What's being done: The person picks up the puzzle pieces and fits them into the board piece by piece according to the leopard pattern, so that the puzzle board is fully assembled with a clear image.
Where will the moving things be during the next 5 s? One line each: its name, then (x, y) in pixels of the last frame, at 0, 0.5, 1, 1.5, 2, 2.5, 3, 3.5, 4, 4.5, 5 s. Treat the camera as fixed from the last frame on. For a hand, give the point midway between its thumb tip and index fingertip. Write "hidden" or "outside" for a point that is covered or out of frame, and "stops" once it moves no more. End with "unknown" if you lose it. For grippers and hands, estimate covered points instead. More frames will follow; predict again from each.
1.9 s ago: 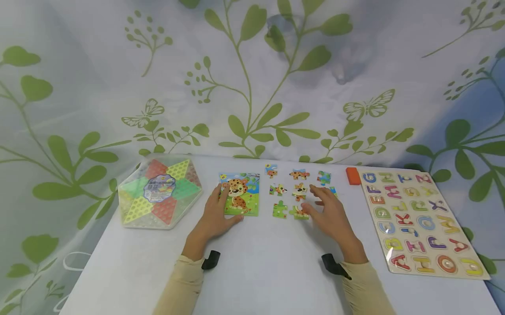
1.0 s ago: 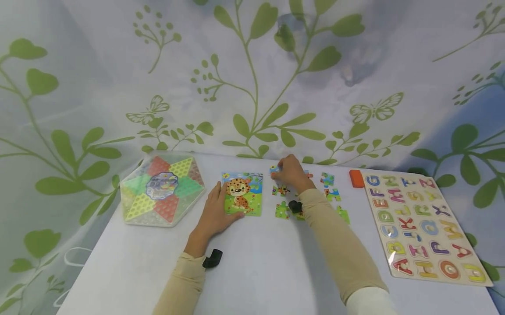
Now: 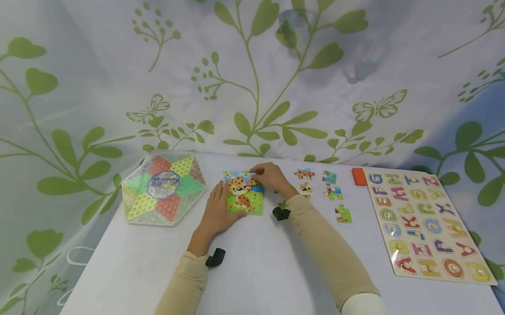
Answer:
blue corner puzzle piece with leopard ear: (252, 178) (234, 178) (229, 177) stops
leopard forehead puzzle piece: (305, 174) (305, 174) (305, 174) (305, 174) (303, 174) (303, 170) (283, 169) (255, 177) (243, 177) stops
right hand: (254, 175) (242, 181) (234, 180) (264, 173) (309, 172) (308, 170) (287, 165) (261, 171) (248, 172) (244, 175) (244, 177)

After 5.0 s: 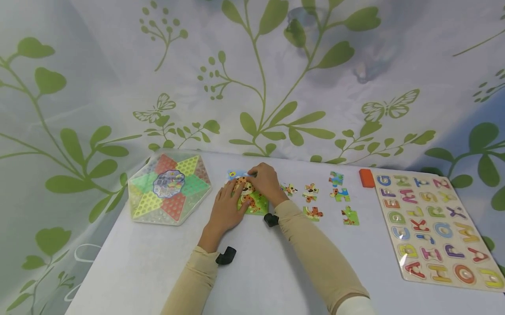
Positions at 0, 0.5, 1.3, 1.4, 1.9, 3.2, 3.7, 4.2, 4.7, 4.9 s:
blue corner puzzle piece with foliage: (336, 178) (336, 178) (337, 177) (336, 176) (333, 177) (260, 177) stops
right hand: (250, 177) (255, 177) (339, 175) (340, 176) (335, 176) (266, 174) stops

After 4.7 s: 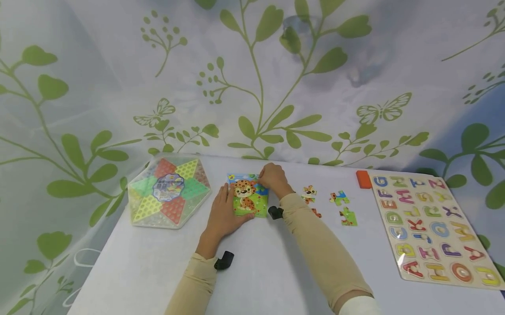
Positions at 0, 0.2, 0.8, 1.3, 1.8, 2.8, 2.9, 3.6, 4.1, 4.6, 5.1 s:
leopard cheek and grass puzzle piece: (285, 192) (285, 192) (285, 192) (285, 191) (281, 191) (236, 190) stops
right hand: (262, 181) (262, 180) (289, 186) (293, 192) (289, 188) (240, 191) (240, 190) (239, 192) (287, 185) (313, 197) (309, 196)

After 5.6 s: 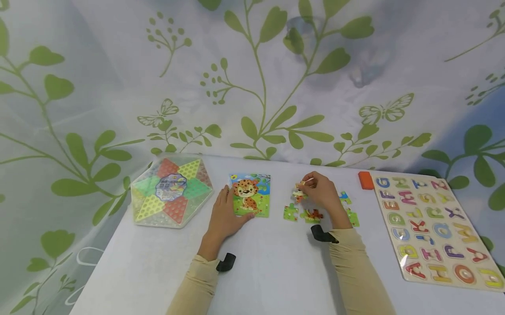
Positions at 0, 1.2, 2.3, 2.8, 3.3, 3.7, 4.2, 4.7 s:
leopard face puzzle piece: (301, 191) (247, 193) stops
pond and grass puzzle piece: (345, 197) (345, 197) (341, 197) (327, 191) (262, 188) (260, 190) (262, 192) (263, 193)
left hand: (246, 201) (251, 204) (252, 204) (252, 203) (252, 203) (254, 203) stops
right hand: (304, 185) (249, 187) (344, 198) (334, 191) (266, 187) (266, 190) (268, 192) (284, 195)

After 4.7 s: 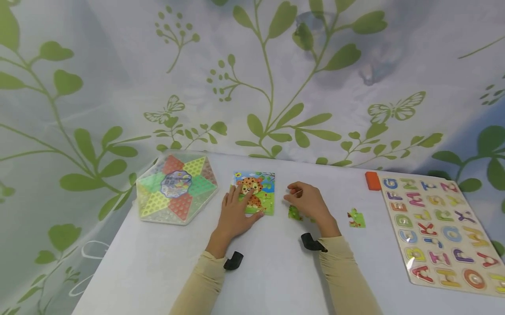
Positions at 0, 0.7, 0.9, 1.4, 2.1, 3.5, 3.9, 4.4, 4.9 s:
green grass corner puzzle piece: (294, 213) (295, 209) (284, 205) (240, 200) (238, 203) stops
leopard paws puzzle piece: hidden hidden hidden hidden hidden (318, 214) (317, 214) (273, 201) (252, 201)
left hand: (261, 201) (245, 199) stops
right hand: (289, 194) (296, 211) (284, 199) (243, 194) (241, 196) (320, 212) (322, 218) (274, 204) (251, 200)

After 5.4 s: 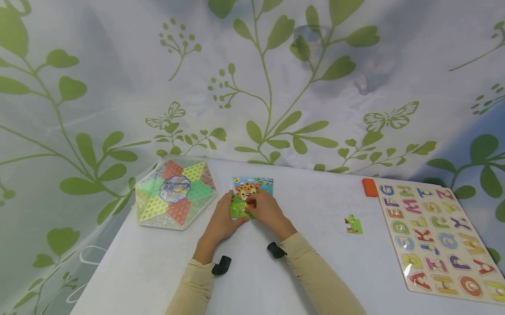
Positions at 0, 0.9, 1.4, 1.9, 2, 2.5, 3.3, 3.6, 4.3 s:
green corner puzzle piece with orange patch: (353, 225) (353, 225) (353, 224) (353, 223) (352, 223) (341, 224) (282, 210) (265, 209) (265, 210)
right hand: (249, 208) (302, 204) (356, 220) (354, 226) (354, 227) (346, 222) (289, 204) (270, 202) (266, 204)

